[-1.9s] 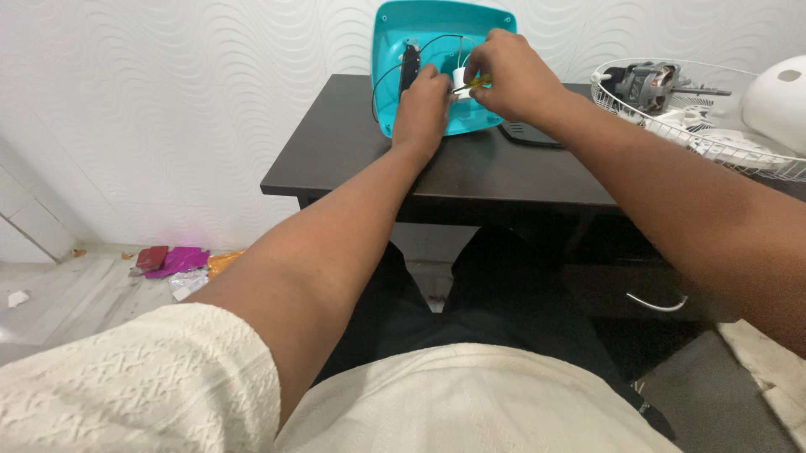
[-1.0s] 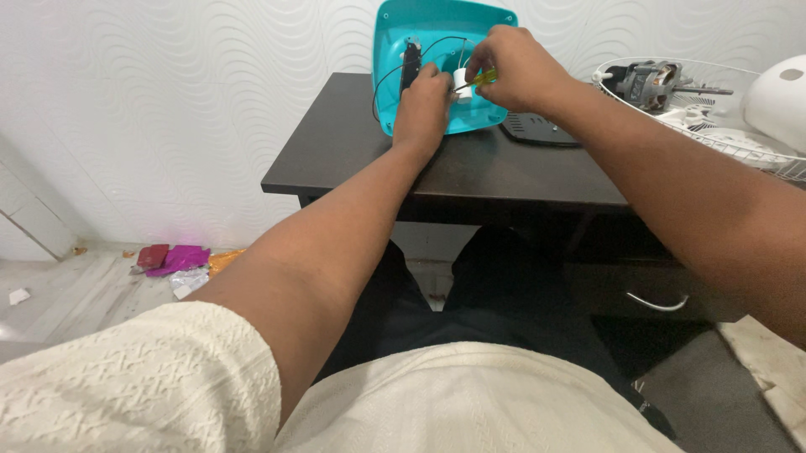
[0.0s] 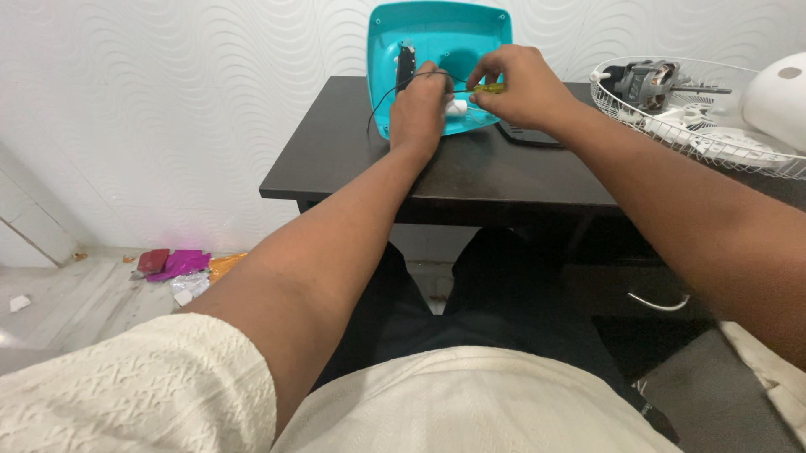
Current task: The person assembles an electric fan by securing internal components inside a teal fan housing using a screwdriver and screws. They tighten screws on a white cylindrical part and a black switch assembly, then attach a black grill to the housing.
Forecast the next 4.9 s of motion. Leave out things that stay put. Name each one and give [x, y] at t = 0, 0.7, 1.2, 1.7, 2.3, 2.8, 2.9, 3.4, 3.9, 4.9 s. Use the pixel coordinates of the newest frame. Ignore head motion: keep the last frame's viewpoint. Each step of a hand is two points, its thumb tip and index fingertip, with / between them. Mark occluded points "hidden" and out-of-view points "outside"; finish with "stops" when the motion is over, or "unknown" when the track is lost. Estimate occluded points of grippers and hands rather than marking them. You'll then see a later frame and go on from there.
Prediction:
yellow screwdriver: [485, 89] [507, 101] [499, 111] [518, 98] [566, 114] [605, 113] [613, 120] [624, 148] stops
white cylindrical capacitor with wires: [456, 108] hidden hidden hidden hidden [456, 118] [456, 118] [456, 118] [456, 118] [461, 124]
left hand: [449, 95]/[447, 93] [483, 115]/[466, 117] [481, 112]/[467, 129] [485, 114]/[467, 125] [489, 134]/[465, 133] [529, 141]/[513, 146] [531, 113]/[521, 118] [374, 25]/[397, 20] [292, 27]/outside [387, 56]/[362, 43]
right hand: [477, 99]/[474, 84] [489, 111]/[490, 112] [476, 128]/[482, 123] [500, 109]/[503, 107] [565, 128]/[571, 113] [594, 117]/[605, 110] [604, 123]/[622, 111] [620, 160]/[617, 147] [751, 19]/[700, 34] [468, 128]/[472, 110]

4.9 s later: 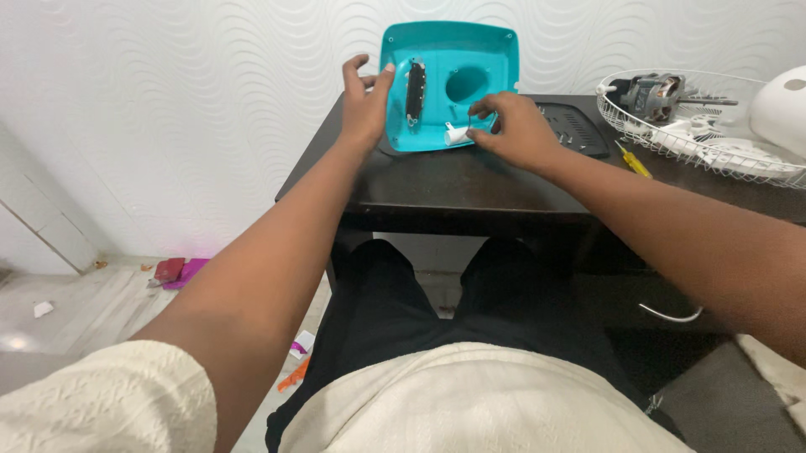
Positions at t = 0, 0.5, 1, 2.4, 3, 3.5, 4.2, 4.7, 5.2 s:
white cylindrical capacitor with wires: [458, 135] [457, 114] [462, 104] [464, 111] [492, 96] [479, 124] stops
left hand: [390, 66]/[365, 53] [383, 82]/[355, 35] [390, 109]/[414, 75] [414, 106]/[424, 71] [404, 97]/[404, 80] [422, 98]/[416, 106] [450, 40]/[448, 59] [444, 39]/[424, 17] [405, 86]/[389, 72]
right hand: [471, 135]/[474, 117] [454, 127]/[463, 110] [465, 118]/[467, 97] [474, 118]/[466, 101] [502, 102]/[494, 87] [489, 122]/[492, 110] [478, 120]/[485, 100] [499, 75]/[502, 68] [468, 85]/[465, 69]

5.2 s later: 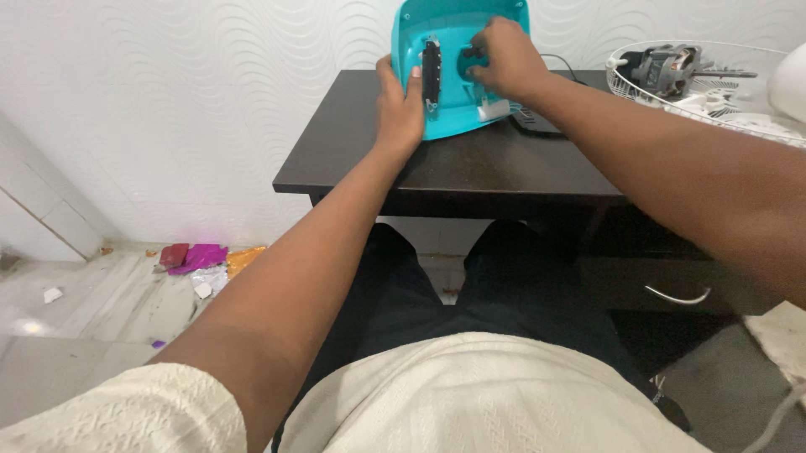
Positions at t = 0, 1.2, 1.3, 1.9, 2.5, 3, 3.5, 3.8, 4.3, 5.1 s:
white cylindrical capacitor with wires: [494, 109] hidden hidden [494, 19] [461, 68] [461, 86] [460, 83] [456, 77] [456, 77] [459, 85]
left hand: [413, 70]/[396, 55] [402, 70]/[405, 65] [401, 70]/[402, 63] [405, 67]/[409, 67] [397, 62]/[413, 81] [465, 103]/[460, 68] [458, 98]/[453, 82] [459, 94]/[447, 78] [458, 94]/[446, 76] [455, 96]/[451, 86]
right hand: [478, 68]/[476, 50] outside outside [500, 41]/[509, 25] [472, 87]/[469, 63] [470, 103]/[470, 83] [512, 110]/[515, 81] [533, 66]/[562, 29] [531, 67]/[534, 63] [535, 73]/[501, 47]

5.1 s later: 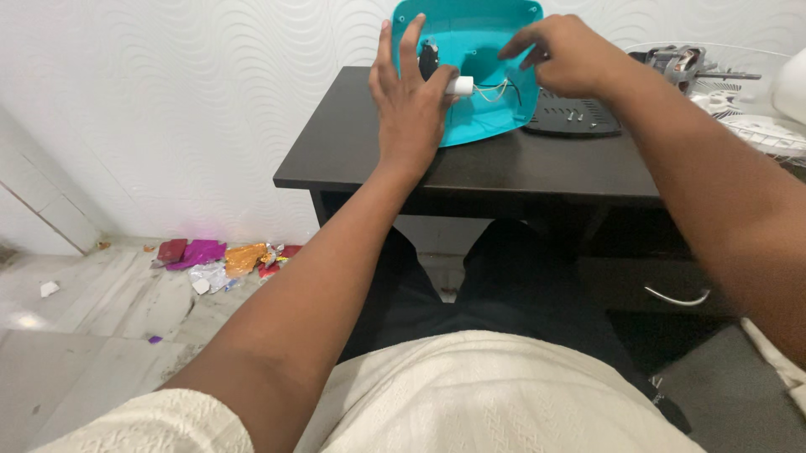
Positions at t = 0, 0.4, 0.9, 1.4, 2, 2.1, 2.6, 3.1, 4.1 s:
teal fan housing: [467, 69] [469, 69] [463, 69] [451, 37] [439, 60] [441, 71] stops
white cylindrical capacitor with wires: [460, 86] [466, 89] [476, 90] [480, 45] [465, 96] [464, 109] [457, 112] stops
left hand: [455, 96]/[451, 85] [463, 95]/[460, 86] [420, 70]/[414, 29] [385, 27]/outside [395, 53]/[385, 32] [398, 67]/[386, 39] [427, 102]/[385, 40] [453, 123]/[448, 82] [455, 124]/[446, 91]
right hand: [536, 72]/[502, 46] [468, 108]/[473, 84] [485, 101]/[489, 82] [489, 70]/[493, 43] [477, 108]/[478, 87] [474, 119]/[475, 99] [468, 126]/[472, 107] stops

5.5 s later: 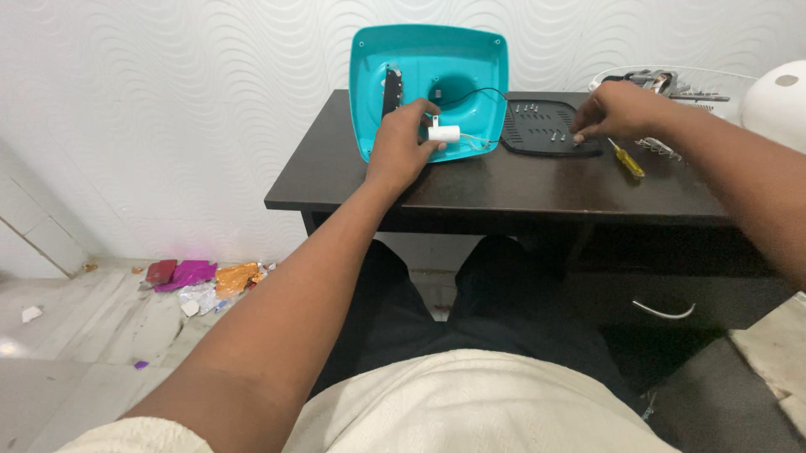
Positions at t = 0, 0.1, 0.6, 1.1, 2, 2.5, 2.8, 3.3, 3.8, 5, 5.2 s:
right hand: [580, 139]/[575, 133] [577, 133]/[571, 128] [562, 128]/[563, 123] [465, 111]/[471, 104] [452, 125]/[454, 118] [452, 125]/[451, 117] [452, 127]/[449, 119] [451, 128]/[450, 123] [450, 128]/[451, 126] [444, 125]/[444, 122] [445, 125]/[446, 120]

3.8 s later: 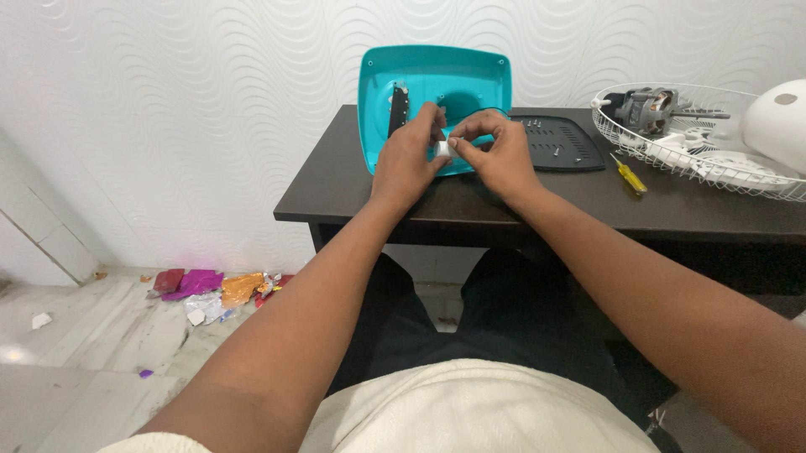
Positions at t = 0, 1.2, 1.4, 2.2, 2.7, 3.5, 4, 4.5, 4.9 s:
right hand: [454, 142]/[455, 140] [449, 139]/[448, 136] [450, 139]/[450, 134] [450, 139]/[452, 136] [447, 139]/[451, 133] [448, 138]/[450, 136] [449, 136]/[452, 137] [501, 116]/[515, 95] [508, 120]/[511, 112]

